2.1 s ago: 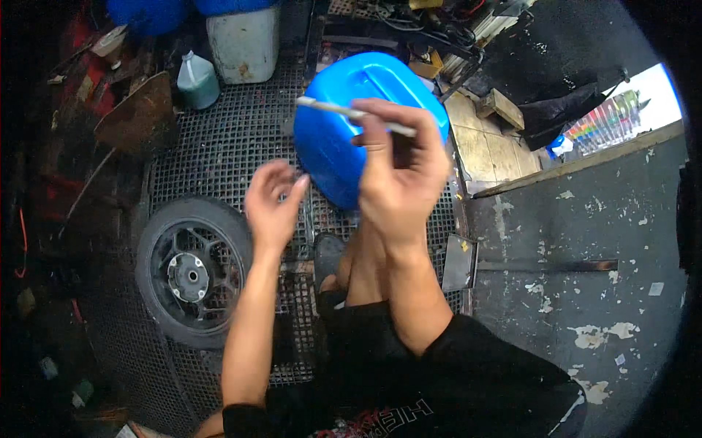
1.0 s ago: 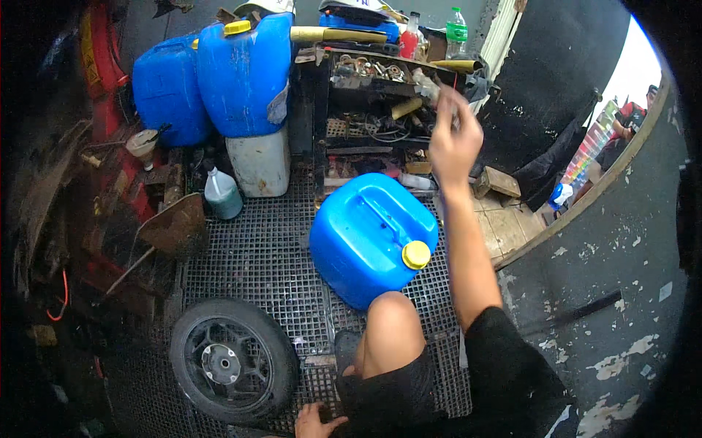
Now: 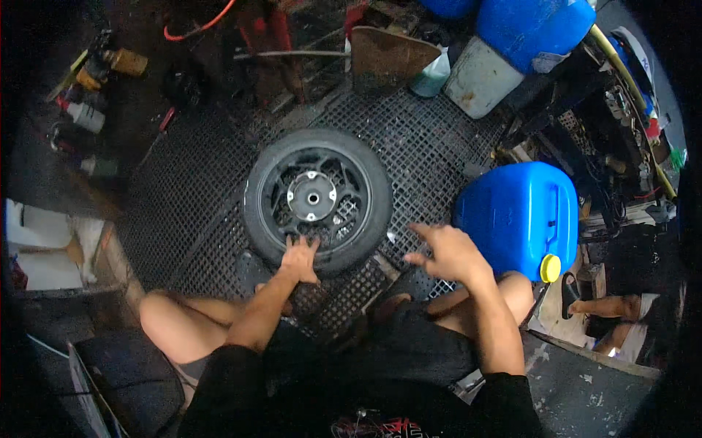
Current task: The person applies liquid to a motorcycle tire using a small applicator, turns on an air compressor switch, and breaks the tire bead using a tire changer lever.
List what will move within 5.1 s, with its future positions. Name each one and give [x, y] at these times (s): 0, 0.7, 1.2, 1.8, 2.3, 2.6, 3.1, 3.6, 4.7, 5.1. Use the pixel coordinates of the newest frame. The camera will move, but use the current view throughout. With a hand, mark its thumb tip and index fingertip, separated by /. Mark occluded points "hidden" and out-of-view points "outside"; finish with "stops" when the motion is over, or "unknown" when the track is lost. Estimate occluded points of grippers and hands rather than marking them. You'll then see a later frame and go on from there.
motorcycle wheel with black tire: [317, 201] [317, 197] [325, 132] [270, 153] [319, 133] [367, 124] [357, 133] [330, 74] [318, 68] [315, 61]
bead breaker lever with rusty blade: [367, 58] [367, 58] [367, 58] [367, 58] [371, 13] [389, 68] [421, 91] [450, 103] [446, 96] [440, 93]
left hand: [318, 280]/[316, 234] [316, 281]/[314, 241] [282, 175]/[270, 115] [248, 205]/[217, 155] [312, 213]/[275, 150] [333, 220]/[311, 137] [317, 224]/[290, 146] [320, 87]/[308, 39] [308, 71]/[284, 33] [320, 64]/[299, 25]
right hand: [411, 256]/[417, 223] [391, 245]/[395, 222] [412, 172]/[415, 181] [294, 66]/[291, 76] [349, 14]/[347, 26] [401, 143]/[423, 154] [474, 149]/[488, 175] [520, 153]/[531, 177] [503, 147]/[512, 174] [504, 145]/[513, 173]

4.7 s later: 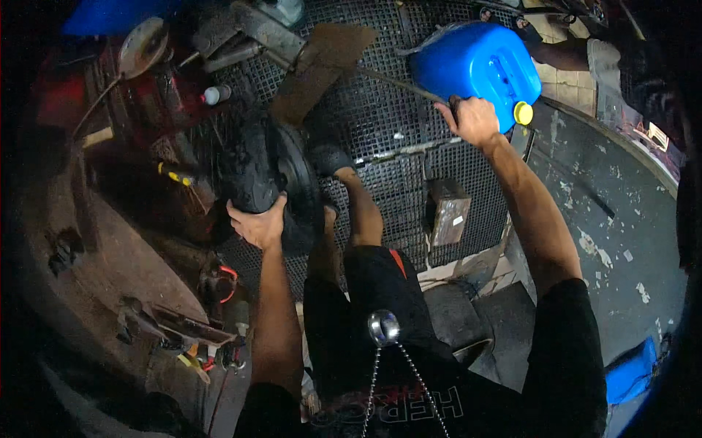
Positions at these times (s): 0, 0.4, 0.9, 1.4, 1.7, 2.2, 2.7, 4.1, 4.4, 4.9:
motorcycle wheel with black tire: [269, 175] [265, 178] [270, 167] [271, 172] [264, 170] [265, 177] [271, 179] [259, 173] [296, 190] [296, 190]
bead breaker lever with rusty blade: [346, 69] [337, 67] [337, 69] [337, 71] [330, 71] [324, 72] [332, 60] hidden hidden [327, 97]
left hand: [280, 194]/[226, 200] [274, 182]/[222, 189] [269, 155]/[225, 152] [268, 171]/[230, 169] [269, 174]/[230, 172] [272, 179]/[235, 176] [280, 193]/[243, 191] [262, 202]/[225, 201] [350, 227]/[342, 212] [332, 360]/[324, 352]
right hand: [437, 103]/[455, 107] [437, 103]/[456, 106] [435, 107]/[454, 111] [431, 107]/[453, 113] [420, 97]/[445, 102] [406, 85]/[435, 81] [424, 57]/[447, 50] [338, 203]/[359, 169] [449, 292]/[451, 293] [438, 350]/[435, 332]

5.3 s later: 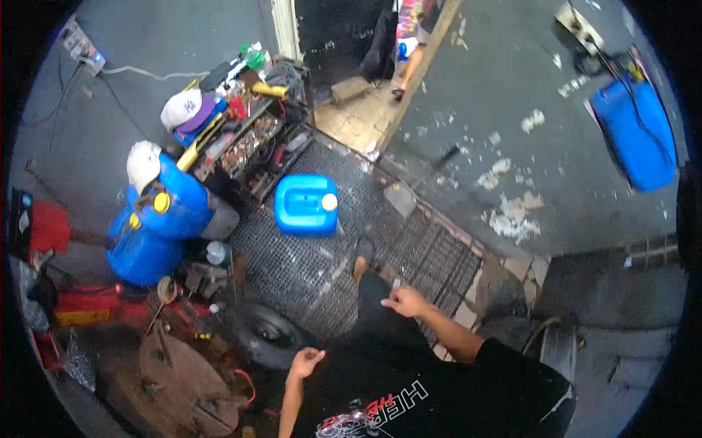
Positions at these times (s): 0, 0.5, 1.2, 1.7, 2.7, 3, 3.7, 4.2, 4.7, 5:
left hand: [318, 347]/[315, 354] [374, 232]/[371, 224] [357, 90]/[348, 99] [366, 59]/[362, 61] [453, 118]/[453, 123] [452, 113]/[459, 112] [459, 124]/[457, 124] [453, 126]/[454, 128] [454, 118]/[458, 120] [443, 107]/[442, 107]
right hand: [382, 304]/[390, 301] [481, 45]/[486, 30] [521, 32]/[542, 29] outside/[493, 7] unknown

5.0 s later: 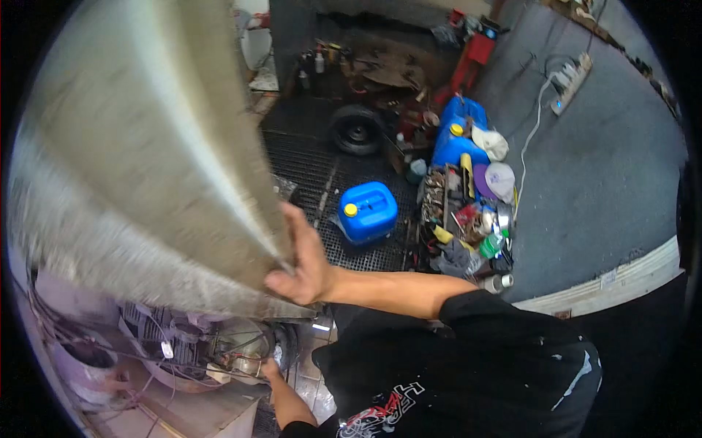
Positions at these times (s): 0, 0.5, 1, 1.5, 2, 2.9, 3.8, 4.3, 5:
bead breaker lever with rusty blade: [393, 155] [393, 155] [393, 155] [393, 155] [382, 137] [392, 126] stops
left hand: [268, 349]/[269, 356] [319, 310]/[321, 314] [301, 260]/[303, 268] [229, 138]/[230, 144] [309, 89]/[306, 90] [334, 76]/[329, 76] [341, 78]/[338, 78] [336, 76]/[334, 76] [345, 113]/[354, 110]
right hand: [264, 278]/[271, 198] [312, 288]/[262, 237] [284, 169]/[270, 163] [376, 115]/[387, 117] [386, 125]/[396, 135] [337, 120]/[337, 125] [328, 126]/[327, 130] [332, 124]/[330, 126] [387, 106]/[391, 110]

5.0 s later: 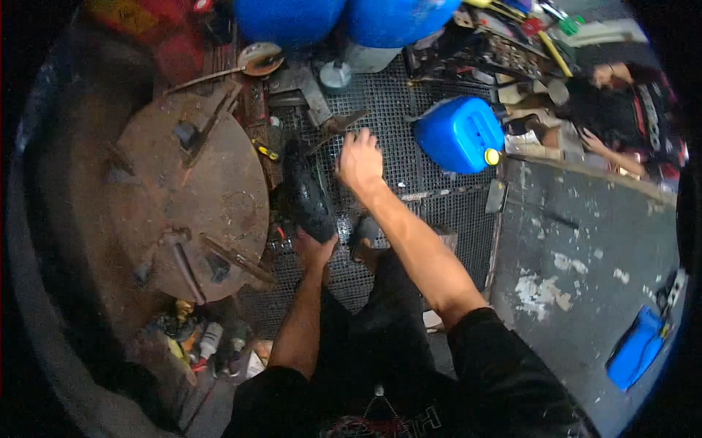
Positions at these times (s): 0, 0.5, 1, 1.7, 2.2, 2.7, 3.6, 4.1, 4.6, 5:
motorcycle wheel with black tire: [309, 192] [297, 191] [300, 194] [316, 233] [335, 243] [326, 218] [304, 193] stops
bead breaker lever with rusty blade: [338, 127] [340, 124] [351, 122] [331, 136] [340, 135] [357, 124] [360, 122] stops
left hand: [335, 235]/[300, 224] [322, 202]/[278, 196] [320, 207]/[281, 198] [321, 277]/[287, 267] [310, 250]/[290, 265] [344, 231]/[300, 219] [315, 168]/[303, 154] [317, 168]/[304, 155] [318, 176]/[305, 163] [320, 177]/[307, 164]
right hand: [343, 148]/[352, 134] [357, 154]/[357, 152] [411, 150]/[413, 147] [410, 163]/[407, 150] [397, 175]/[408, 178] [426, 140]/[438, 142] [429, 136]/[441, 140] [428, 132]/[444, 136] [423, 118]/[439, 118] [415, 124]/[429, 124]

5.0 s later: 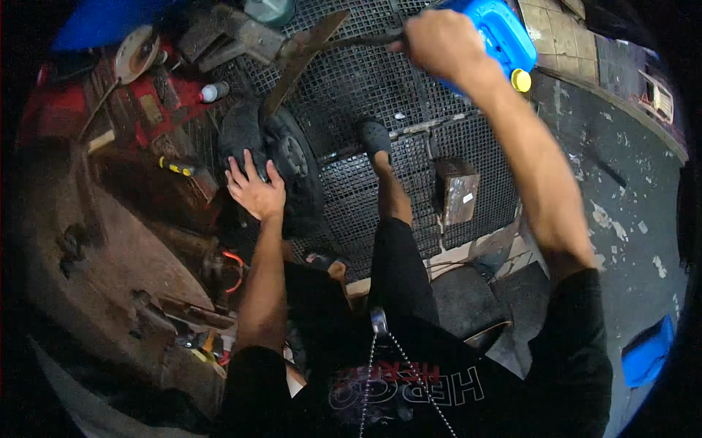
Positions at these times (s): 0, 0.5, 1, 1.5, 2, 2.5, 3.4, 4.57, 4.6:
motorcycle wheel with black tire: [273, 164] [266, 173] [247, 166] [268, 167] [263, 163] [260, 168] [251, 164] [265, 162] [276, 172]
bead breaker lever with rusty blade: [313, 53] [282, 69] [322, 32] [292, 67] [292, 67] [292, 67] [269, 90] [322, 27] [321, 32]
left hand: [270, 156]/[248, 144] [267, 165]/[243, 156] [268, 170]/[244, 160] [273, 169]/[246, 158] [278, 174]/[252, 158] [274, 184]/[249, 164] [277, 177]/[244, 166] [315, 194]/[265, 210] [320, 203]/[272, 219]
right hand: [390, 51]/[418, 46] [329, 71]/[338, 65] [287, 90]/[293, 82] [444, 150]/[448, 158] [385, 247]/[395, 235] [387, 245]/[391, 237] [255, 160]/[264, 150] outside outside

